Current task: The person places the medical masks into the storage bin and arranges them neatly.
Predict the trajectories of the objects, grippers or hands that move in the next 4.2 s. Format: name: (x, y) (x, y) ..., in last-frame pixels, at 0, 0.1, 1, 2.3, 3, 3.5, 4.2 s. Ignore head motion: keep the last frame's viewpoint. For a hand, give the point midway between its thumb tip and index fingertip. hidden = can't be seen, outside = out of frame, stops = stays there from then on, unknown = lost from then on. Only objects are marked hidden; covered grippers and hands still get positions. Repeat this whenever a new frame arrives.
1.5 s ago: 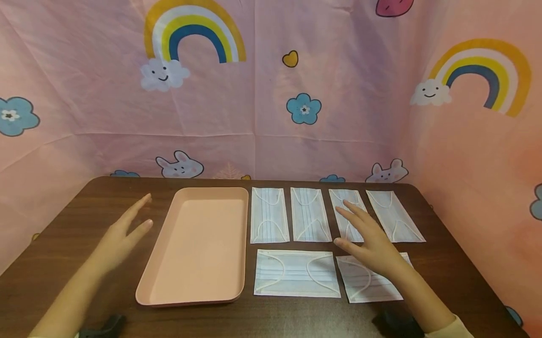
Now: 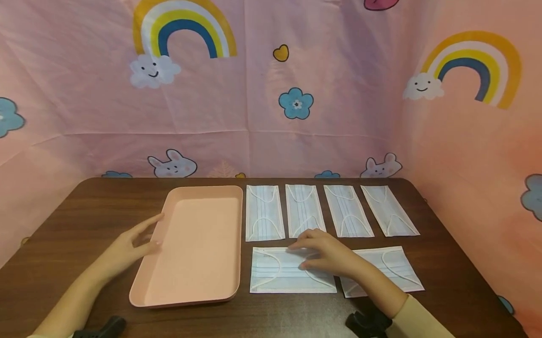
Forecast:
light blue medical mask: (293, 270) (293, 270) (293, 270) (293, 270) (290, 273) (289, 269) (288, 244)
right hand: (285, 258) (284, 259) (282, 260) (286, 258) (280, 257) (279, 257) (281, 237)

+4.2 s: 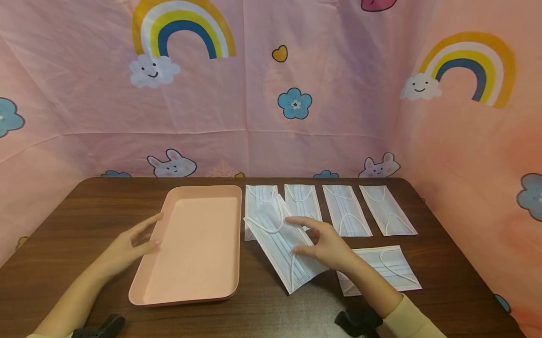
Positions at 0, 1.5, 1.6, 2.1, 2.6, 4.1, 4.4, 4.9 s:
light blue medical mask: (286, 242) (250, 212) (246, 212) (231, 213) (216, 218) (195, 238) (192, 240) (189, 243)
right hand: (280, 235) (246, 205) (243, 204) (226, 204) (211, 210) (193, 226) (192, 229) (191, 234)

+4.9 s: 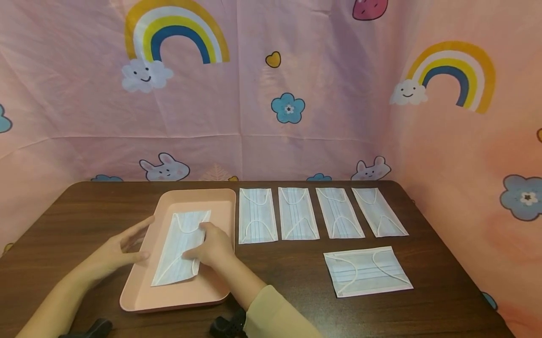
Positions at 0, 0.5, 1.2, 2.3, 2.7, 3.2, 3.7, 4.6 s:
right hand: (184, 239) (182, 241) (177, 239) (197, 239) (225, 238) (263, 245) (302, 250) (341, 250)

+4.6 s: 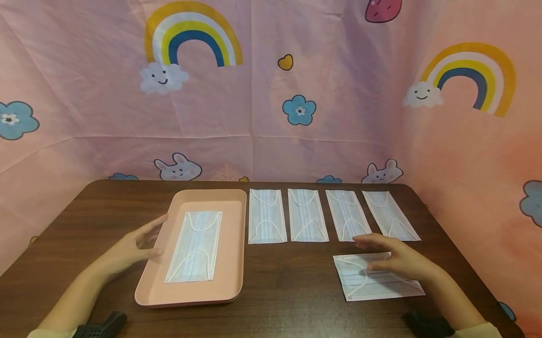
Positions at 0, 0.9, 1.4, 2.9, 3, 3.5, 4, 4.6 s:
light blue medical mask: (378, 276) (376, 277) (375, 277) (346, 253) (344, 251) (323, 249) (292, 241) (251, 231)
right hand: (351, 253) (355, 260) (355, 262) (340, 237) (339, 237) (317, 234) (286, 228) (248, 217)

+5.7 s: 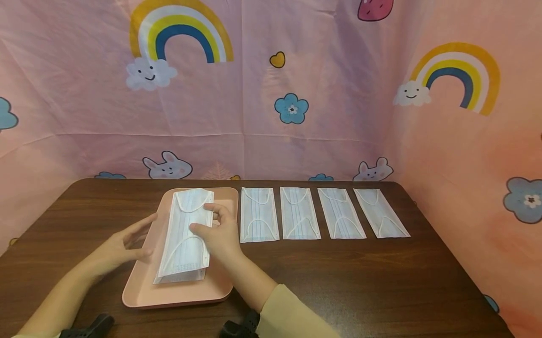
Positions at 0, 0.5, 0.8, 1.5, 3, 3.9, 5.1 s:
light blue medical mask: (187, 232) (185, 238) (187, 243) (180, 247) stops
right hand: (188, 217) (183, 221) (182, 226) (184, 233) (179, 244) (214, 232) (309, 205)

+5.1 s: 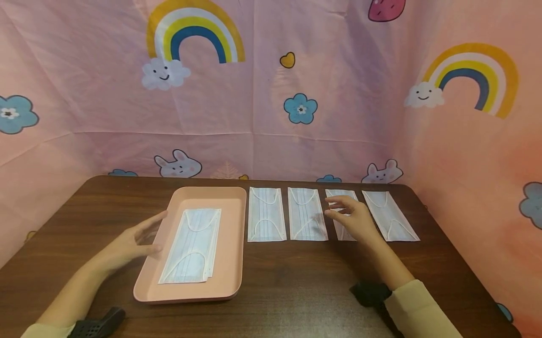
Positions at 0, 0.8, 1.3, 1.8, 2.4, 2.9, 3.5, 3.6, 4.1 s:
right hand: (317, 205) (359, 198) (377, 201) (385, 203) (382, 209) stops

